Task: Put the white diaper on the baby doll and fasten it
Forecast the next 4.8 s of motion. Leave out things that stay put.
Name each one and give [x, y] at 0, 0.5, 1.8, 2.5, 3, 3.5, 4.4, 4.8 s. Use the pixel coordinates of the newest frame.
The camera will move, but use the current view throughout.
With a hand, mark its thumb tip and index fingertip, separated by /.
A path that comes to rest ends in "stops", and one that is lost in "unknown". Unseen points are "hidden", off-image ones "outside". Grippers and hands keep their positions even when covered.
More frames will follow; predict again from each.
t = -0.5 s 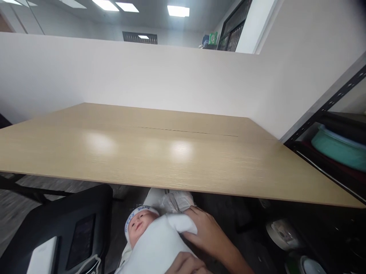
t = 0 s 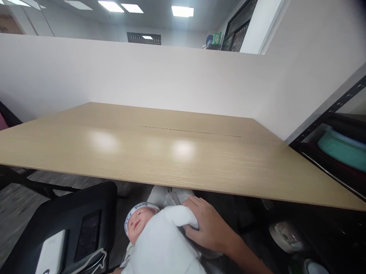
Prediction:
baby doll in white outfit: [163, 255] [180, 245] [186, 144] [186, 134] [185, 130] stops
white diaper with orange print: [177, 199] hidden hidden hidden hidden hidden [187, 213] [185, 211]
right hand: [190, 227]/[183, 218] [223, 195]/[222, 188] [201, 139]/[204, 141] [202, 135]/[203, 130] [204, 139]/[207, 129] unknown

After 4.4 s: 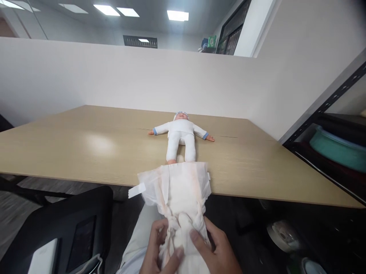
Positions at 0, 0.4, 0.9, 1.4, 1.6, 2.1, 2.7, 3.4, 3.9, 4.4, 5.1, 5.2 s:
baby doll in white outfit: [181, 132] [181, 132] [181, 132] [181, 132] [181, 132] [178, 122] [187, 122] [178, 127] [179, 133] stops
white diaper with orange print: [182, 217] [180, 214] [177, 212] [176, 205] [175, 201] [173, 181] [175, 169] [177, 156] [178, 151] [178, 151] [179, 137] [179, 133]
right hand: [192, 230]/[190, 226] [192, 213]/[197, 196] [174, 196]/[172, 177] [173, 199]/[171, 178] [172, 203]/[171, 179] [170, 181]/[169, 163] unknown

